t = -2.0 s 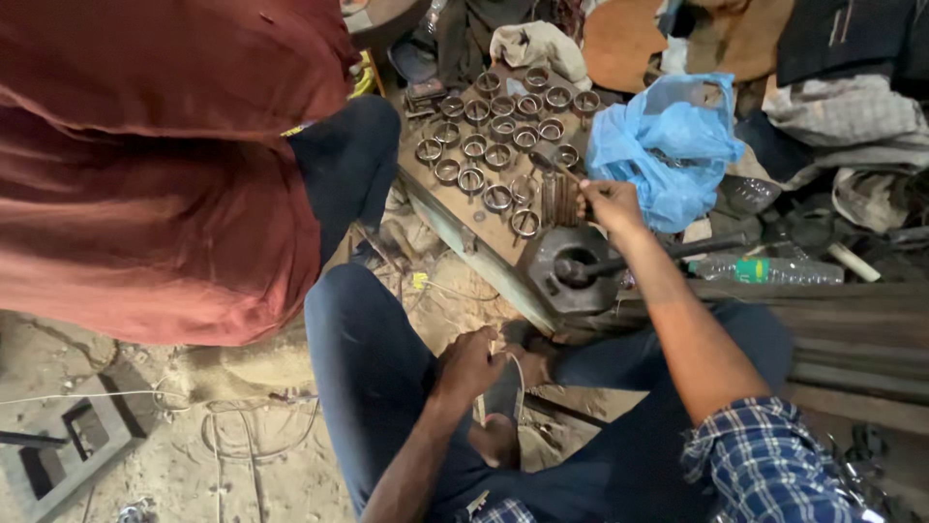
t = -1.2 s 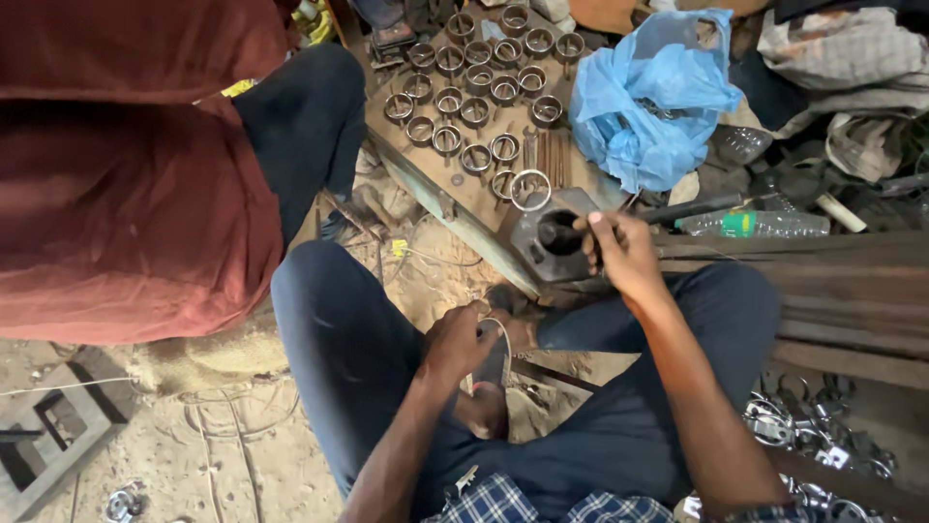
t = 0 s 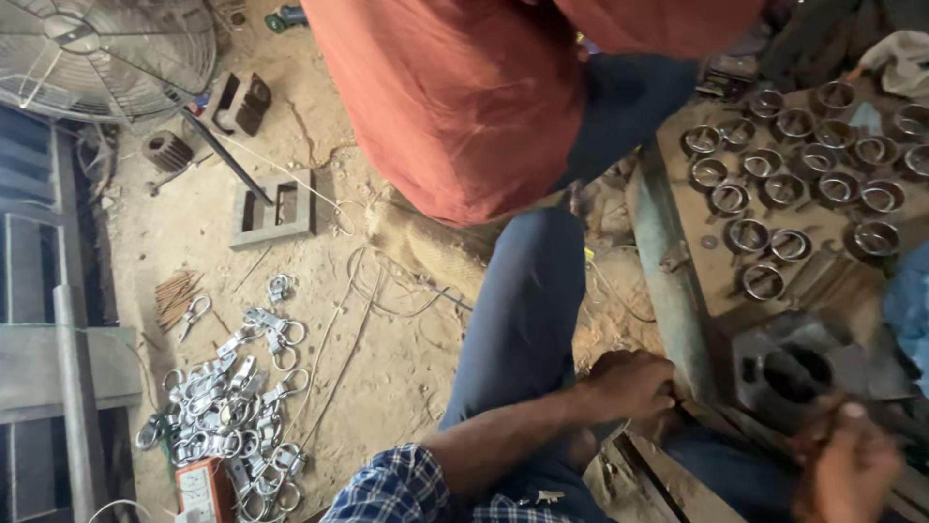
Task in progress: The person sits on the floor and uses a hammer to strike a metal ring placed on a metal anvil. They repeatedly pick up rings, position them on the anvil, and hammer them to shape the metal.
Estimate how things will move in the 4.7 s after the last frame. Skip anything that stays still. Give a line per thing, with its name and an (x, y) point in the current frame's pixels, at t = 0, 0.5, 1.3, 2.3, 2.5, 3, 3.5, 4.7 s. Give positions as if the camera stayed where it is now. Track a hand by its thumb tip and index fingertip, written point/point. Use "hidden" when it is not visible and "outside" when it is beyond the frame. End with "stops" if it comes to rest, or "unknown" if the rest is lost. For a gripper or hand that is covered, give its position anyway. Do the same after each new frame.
steel ring with cross pin: hidden hidden hidden (831, 387) (835, 370) (781, 362) (789, 355) (782, 379)
small thin wire ring: hidden hidden hidden outside (787, 315) (774, 359) hidden (770, 375)
left hand: (670, 404)/(661, 386) (683, 355)/(685, 331) outside outside (774, 311)/(771, 301) (771, 361)/(772, 354) (765, 353)/(774, 351) (756, 376)/(757, 369)
right hand: (856, 406)/(821, 426) (795, 439)/(787, 434) (859, 475)/(816, 480) (849, 467)/(802, 456) (847, 463)/(805, 451) (802, 432)/(773, 428) (793, 428)/(804, 435) (763, 434)/(781, 425)

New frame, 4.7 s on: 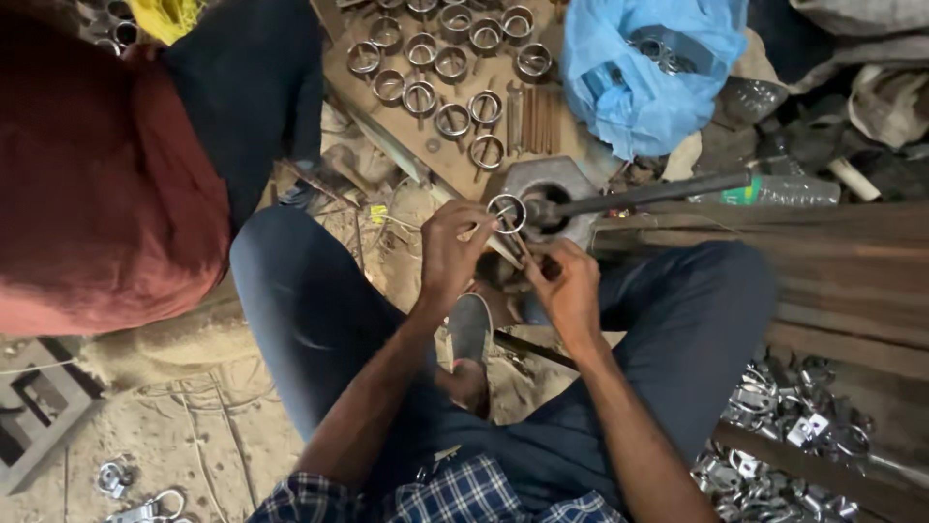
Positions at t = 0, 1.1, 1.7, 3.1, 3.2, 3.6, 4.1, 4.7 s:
left hand: (493, 226)/(489, 220) (497, 227)/(495, 219) (498, 227)/(496, 217) (500, 229)/(500, 219) (501, 229)/(500, 219) (501, 229)/(501, 217) (501, 226)/(499, 216) (493, 205)/(490, 193)

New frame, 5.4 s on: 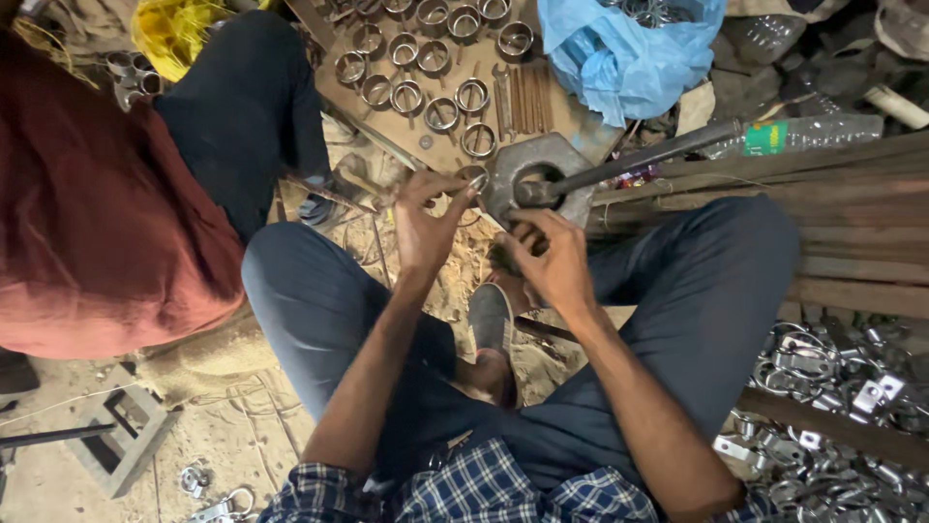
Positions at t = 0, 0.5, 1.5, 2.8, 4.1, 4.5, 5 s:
steel ring with cross pin: (472, 182) (503, 206) (491, 190) (392, 73) (358, 54) stops
small thin wire ring: (476, 183) (497, 209) (492, 191) hidden hidden hidden hidden
left hand: (472, 194)/(464, 183) (496, 215)/(493, 205) (488, 201)/(482, 192) (414, 61)/(407, 51) (367, 76)/(361, 63) (367, 121)/(374, 109) (391, 157)/(387, 141)
right hand: (505, 239)/(512, 216) (509, 236)/(518, 227) (513, 231)/(518, 226) (524, 219)/(522, 206) (521, 255)/(513, 209) (522, 259)/(517, 220) (516, 253)/(511, 218)

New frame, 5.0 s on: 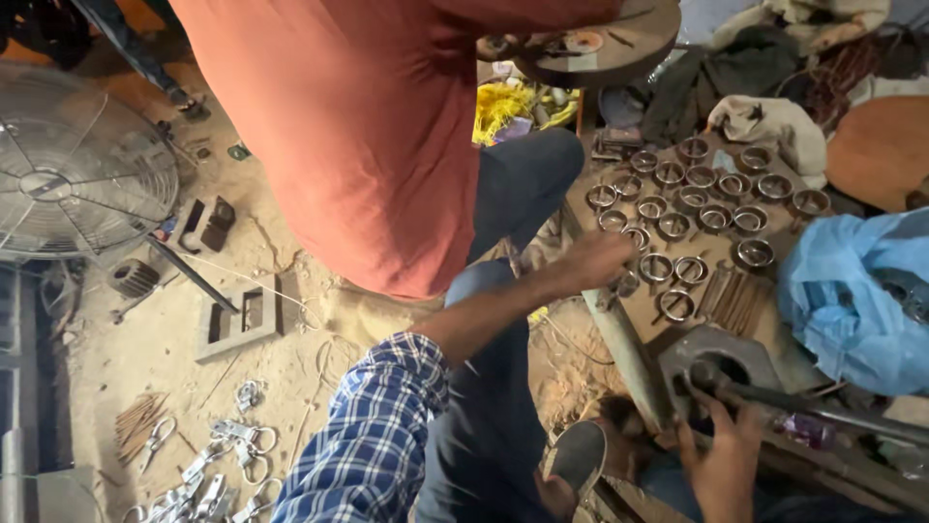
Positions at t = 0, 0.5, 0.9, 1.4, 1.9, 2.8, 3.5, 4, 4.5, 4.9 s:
short rusty metal rod: hidden hidden hidden hidden hidden hidden hidden hidden (764, 278) (672, 381)
left hand: (622, 270)/(630, 257) (632, 275)/(640, 267) (658, 224)/(669, 218) (692, 189)/(701, 182) (675, 165)/(682, 159) (658, 184)/(661, 176) (748, 252)/(751, 242) (754, 289)/(746, 276) (779, 291)/(760, 273) (675, 389)/(674, 377)
right hand: (681, 421)/(699, 391) (681, 424)/(711, 394) (662, 453)/(703, 397) (628, 457)/(685, 407) (626, 448)/(683, 402) (628, 445)/(688, 399) (633, 448)/(691, 399) (635, 442)/(690, 398) (634, 427)/(693, 390) (680, 438)/(707, 398)

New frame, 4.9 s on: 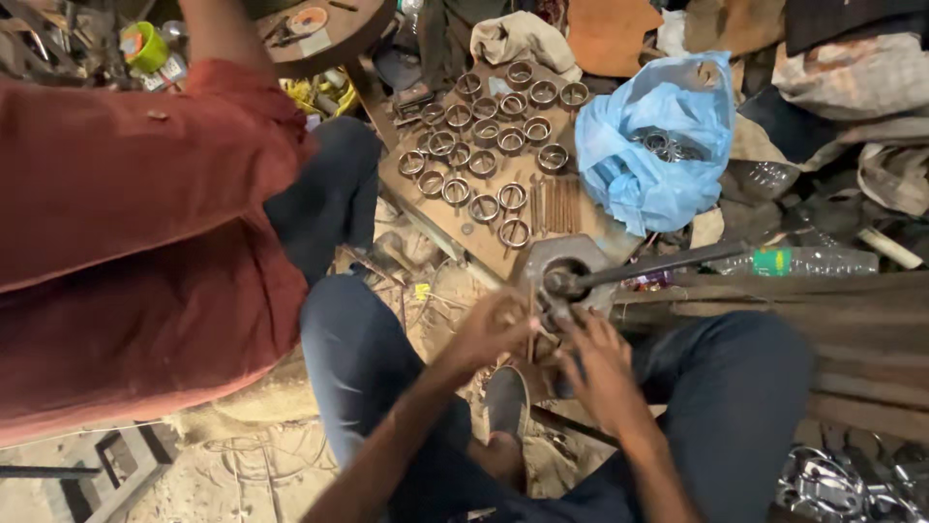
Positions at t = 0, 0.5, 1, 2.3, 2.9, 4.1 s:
metal-handled hammer: (647, 266) (647, 266) (647, 266) (603, 282) (580, 280) (580, 283)
short rusty metal rod: (528, 317) (540, 343) (531, 338) (503, 259) (509, 262) (509, 265)
left hand: (533, 323)/(529, 312) (534, 341)/(534, 334) (521, 328)/(523, 325) (506, 277)/(502, 265) stops
right hand: (559, 358)/(560, 314) (556, 345)/(554, 334) (545, 349)/(543, 341) (584, 290)/(576, 252) (556, 283)/(538, 248) (554, 281)/(535, 244)

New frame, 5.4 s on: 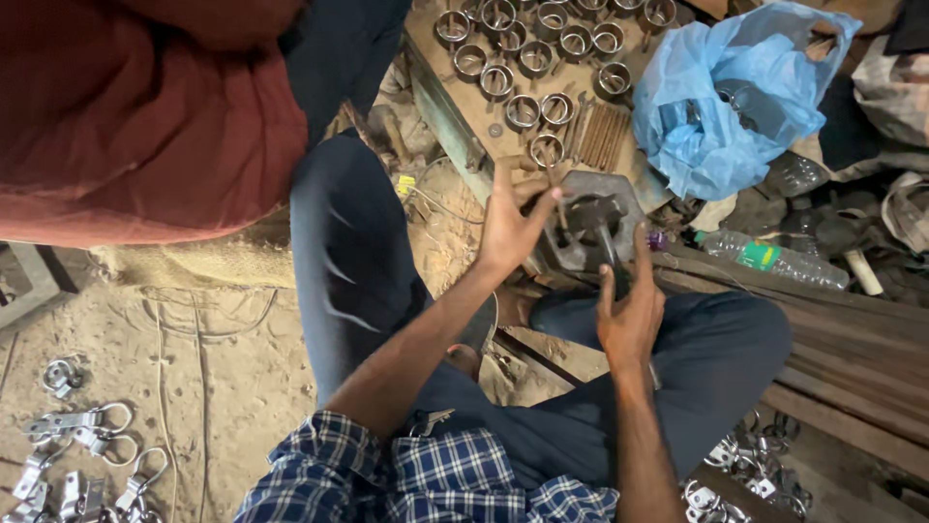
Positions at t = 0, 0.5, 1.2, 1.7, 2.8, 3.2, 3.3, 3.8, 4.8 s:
metal-handled hammer: (618, 279) (644, 257) (640, 253) (659, 279) (683, 274) (651, 299) (642, 303) (633, 297) (632, 294)
short rusty metal rod: (559, 203) (549, 176) (542, 186) (563, 206) (562, 222) (549, 217) (533, 205) (511, 216) (526, 260)
left hand: (559, 193)/(538, 163) (549, 191)/(550, 174) (547, 198)/(543, 187) (571, 211)/(568, 200) (572, 219)/(572, 207) (558, 216)/(555, 209) (542, 204)/(543, 198) (510, 202)/(514, 202) (508, 243)/(514, 243)
right hand: (610, 265)/(646, 224) (634, 259)/(652, 236) (633, 267)/(650, 245) (652, 275)/(671, 249) (655, 265)/(668, 226) (631, 273)/(655, 239) (627, 278)/(653, 242) (613, 277)/(636, 258) (587, 289)/(649, 253)

